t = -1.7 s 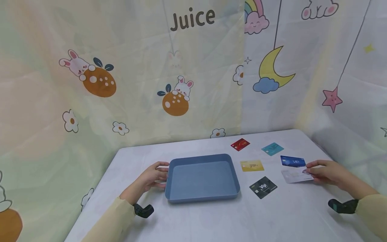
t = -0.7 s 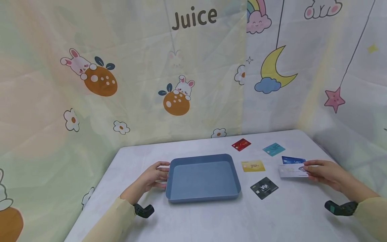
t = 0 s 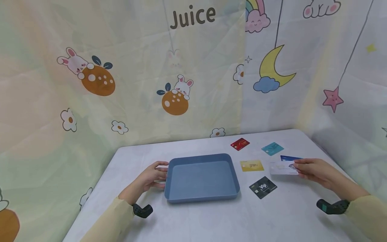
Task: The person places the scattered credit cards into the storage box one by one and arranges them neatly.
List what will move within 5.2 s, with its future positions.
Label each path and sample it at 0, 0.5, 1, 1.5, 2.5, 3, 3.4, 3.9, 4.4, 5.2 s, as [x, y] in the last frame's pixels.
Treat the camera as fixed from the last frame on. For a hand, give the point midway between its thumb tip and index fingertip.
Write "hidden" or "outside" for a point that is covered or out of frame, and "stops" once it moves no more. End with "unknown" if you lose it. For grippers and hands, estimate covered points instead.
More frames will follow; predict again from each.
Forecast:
white card: [284, 168] [273, 165] [254, 163] [244, 160] [225, 163] [219, 164] [214, 165] [210, 167] [206, 170] [197, 175]
right hand: [298, 165] [287, 161] [266, 158] [256, 156] [237, 159] [231, 160] [225, 161] [221, 162] [217, 165] [208, 170]

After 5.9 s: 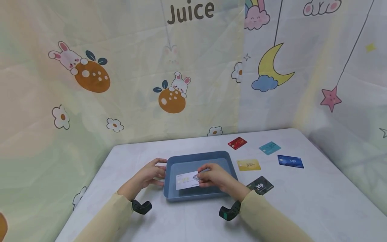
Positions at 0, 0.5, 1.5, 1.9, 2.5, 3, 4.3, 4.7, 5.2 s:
white card: [188, 180] [185, 184] [181, 190] stops
right hand: [198, 175] [194, 179] [191, 186] [190, 185] [191, 184] [191, 185] [200, 181] [204, 179] [210, 177]

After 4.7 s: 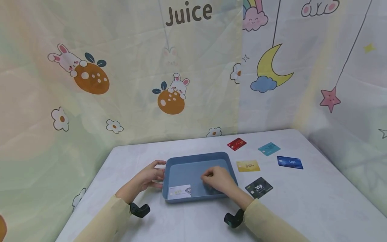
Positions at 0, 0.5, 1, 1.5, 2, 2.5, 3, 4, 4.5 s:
right hand: [203, 180] [209, 178] [216, 175] [224, 172] [232, 169] [236, 170] [243, 171] [259, 184] [262, 188]

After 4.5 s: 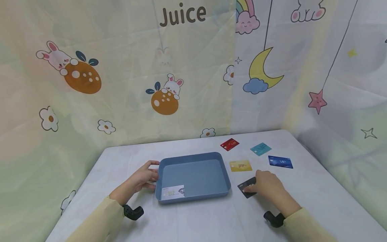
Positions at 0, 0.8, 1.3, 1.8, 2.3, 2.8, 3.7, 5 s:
black VIP card: [249, 187] [246, 192] [242, 192] [246, 191] [242, 190] [244, 189] [246, 178] [241, 170]
right hand: [254, 187] [256, 185] [247, 193] [251, 188] [245, 191] [250, 188] [257, 175] [255, 167]

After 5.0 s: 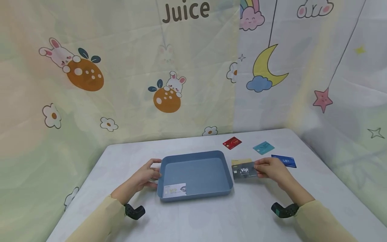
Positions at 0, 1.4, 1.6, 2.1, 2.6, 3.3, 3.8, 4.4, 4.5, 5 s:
black VIP card: [245, 171] [229, 164] [227, 166] [222, 168] [216, 170] [211, 170] [206, 170] [200, 172] [198, 173] [195, 173]
right hand: [258, 167] [241, 161] [239, 163] [234, 164] [228, 165] [222, 166] [215, 166] [209, 168] [208, 168] [204, 168]

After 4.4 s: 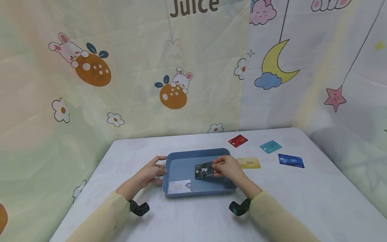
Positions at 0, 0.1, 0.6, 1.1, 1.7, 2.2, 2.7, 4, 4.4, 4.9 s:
black VIP card: [205, 170] [204, 171] [200, 170] [196, 170] [192, 171] [187, 171] [181, 173] stops
right hand: [214, 166] [213, 166] [210, 166] [206, 166] [202, 165] [197, 165] [191, 168] [178, 188] [177, 185] [188, 169]

